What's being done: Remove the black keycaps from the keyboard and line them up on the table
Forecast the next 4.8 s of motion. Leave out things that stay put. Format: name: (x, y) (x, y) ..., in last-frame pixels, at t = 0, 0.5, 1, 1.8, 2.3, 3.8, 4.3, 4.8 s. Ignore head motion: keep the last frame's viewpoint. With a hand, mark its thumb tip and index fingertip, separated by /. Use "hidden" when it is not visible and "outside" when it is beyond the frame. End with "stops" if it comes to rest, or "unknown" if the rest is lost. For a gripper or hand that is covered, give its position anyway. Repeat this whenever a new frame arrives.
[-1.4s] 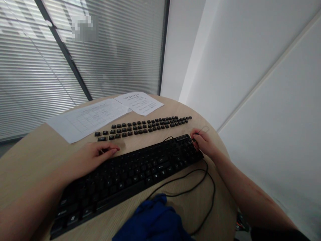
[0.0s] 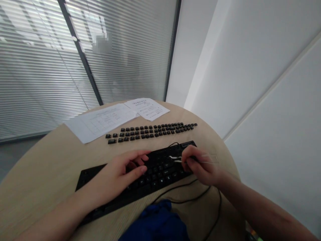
wire keycap puller: (193, 160) (174, 175) (172, 177) (168, 190) (200, 133) hidden hidden hidden
black keycap: (170, 159) (150, 168) (147, 168) (150, 179) (185, 130) (196, 127) stops
left hand: (146, 167)/(150, 154) (152, 173)/(155, 172) (150, 170)/(150, 173) (151, 182)/(153, 183) (139, 168)/(145, 156) (131, 165)/(138, 158) stops
right hand: (186, 160)/(184, 166) (164, 178)/(162, 182) (164, 176)/(161, 181) (152, 186)/(148, 174) (185, 133)/(184, 129) (196, 129)/(193, 127) stops

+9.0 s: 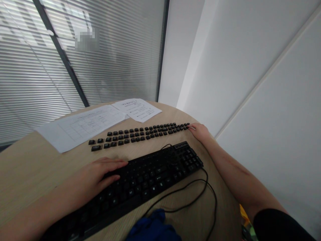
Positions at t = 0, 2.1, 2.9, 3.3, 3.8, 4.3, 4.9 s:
wire keycap puller: hidden hidden (201, 149) (200, 151) (208, 149) (215, 140) (162, 188)
black keycap: hidden hidden hidden hidden hidden (200, 145) (137, 176)

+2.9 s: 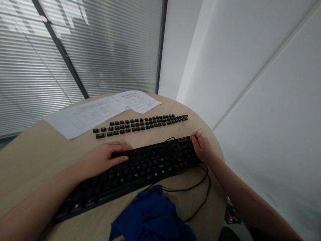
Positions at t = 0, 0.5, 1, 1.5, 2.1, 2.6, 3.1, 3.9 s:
wire keycap puller: (197, 137) (195, 139) (203, 137) (209, 129) (159, 166) (159, 166) (160, 168) (197, 121)
black keycap: hidden hidden hidden (195, 133) (137, 157) (137, 157) (139, 161) (186, 116)
left hand: (128, 156)/(132, 151) (128, 156)/(132, 151) (128, 156)/(131, 152) (127, 155)/(131, 150) (140, 162)/(145, 156) (139, 160)/(142, 161) (142, 164)/(146, 169) (120, 148)/(125, 146)
right hand: (191, 136)/(190, 140) (190, 138)/(190, 142) (199, 133)/(197, 137) (208, 123)/(205, 127) (152, 167)/(146, 170) (155, 164)/(149, 167) (151, 162)/(142, 157) (184, 120)/(183, 117)

